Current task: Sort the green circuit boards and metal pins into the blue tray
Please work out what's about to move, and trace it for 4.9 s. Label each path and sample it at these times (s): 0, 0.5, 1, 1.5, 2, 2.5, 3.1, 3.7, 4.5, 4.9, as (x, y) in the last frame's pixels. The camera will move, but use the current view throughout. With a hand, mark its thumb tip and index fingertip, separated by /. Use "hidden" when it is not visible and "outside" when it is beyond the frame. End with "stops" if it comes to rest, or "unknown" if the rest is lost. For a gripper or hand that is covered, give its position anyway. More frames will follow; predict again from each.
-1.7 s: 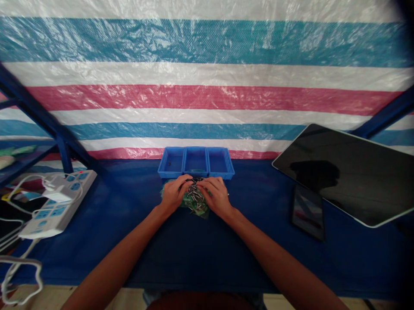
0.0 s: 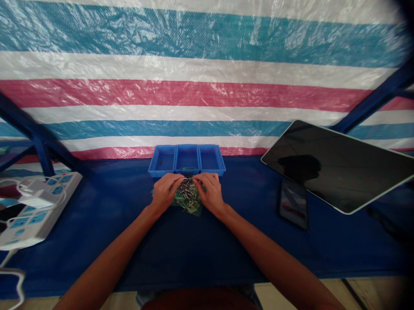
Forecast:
left hand: (182, 181)/(184, 180) (183, 182)/(185, 179) (181, 183)/(184, 179) (180, 181)/(182, 180) (179, 182)/(181, 181) (177, 180)/(182, 172) (180, 181)/(184, 179) (182, 181)/(183, 178) (184, 183)/(185, 179) (183, 182)/(185, 181)

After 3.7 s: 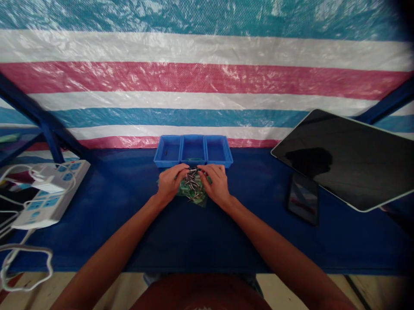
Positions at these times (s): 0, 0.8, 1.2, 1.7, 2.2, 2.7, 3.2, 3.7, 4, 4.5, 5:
small silver metal pin: (193, 170) (194, 170) (193, 167) (181, 154) (171, 150) (162, 146) stops
left hand: (187, 171)/(188, 168) (189, 173)/(190, 169) (188, 172)/(190, 171) (175, 163)/(178, 159) (168, 154)/(169, 148) (182, 167)/(184, 159) (178, 167)/(182, 160) (176, 167)/(181, 160) (180, 168)/(185, 162) (184, 173)/(189, 171) (186, 175)/(190, 172)
right hand: (201, 174)/(196, 169) (201, 173)/(198, 172) (201, 174)/(198, 171) (202, 172)/(197, 169) (202, 172)/(197, 169) (212, 167)/(213, 156) (209, 167)/(207, 160) (213, 166)/(211, 163) (207, 170)/(206, 171) (204, 180)/(204, 179) (207, 182)/(204, 182)

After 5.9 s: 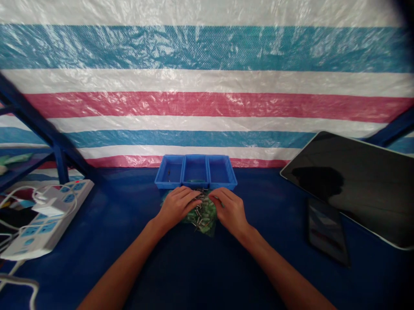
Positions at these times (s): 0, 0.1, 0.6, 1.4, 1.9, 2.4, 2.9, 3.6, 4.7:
small silver metal pin: (206, 196) (205, 196) (204, 196) (200, 191) (203, 193) (201, 190) (201, 191) (201, 189) (199, 194)
left hand: (199, 203)/(201, 195) (200, 203)/(202, 196) (199, 200)/(202, 197) (194, 194)/(196, 193) (197, 197)/(199, 193) (195, 196)/(199, 190) stops
right hand: (214, 197)/(209, 200) (213, 197)/(208, 201) (209, 198)/(205, 198) (205, 191)/(203, 191) (208, 195)/(205, 194) (208, 196)/(205, 194) (208, 196)/(206, 194) (208, 196)/(204, 192) (205, 198)/(203, 194)

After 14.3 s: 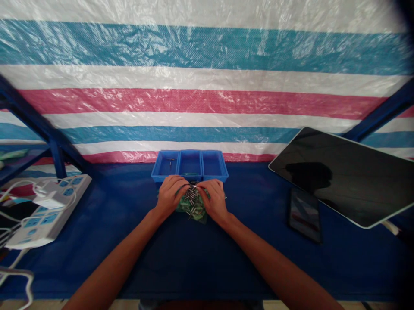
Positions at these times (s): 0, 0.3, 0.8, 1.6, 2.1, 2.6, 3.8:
small silver metal pin: (193, 185) (192, 186) (191, 183) (168, 166) stops
left hand: (187, 188)/(189, 185) (187, 187)/(188, 187) (184, 185)/(184, 184) (183, 187)/(185, 183) (174, 195)/(181, 189) (166, 193)/(182, 189) (179, 182)/(183, 178)
right hand: (199, 189)/(197, 189) (198, 189)/(196, 188) (200, 189)/(196, 186) (202, 188)/(198, 186) (202, 188)/(198, 186) (201, 188)/(197, 187) (204, 186)/(203, 177)

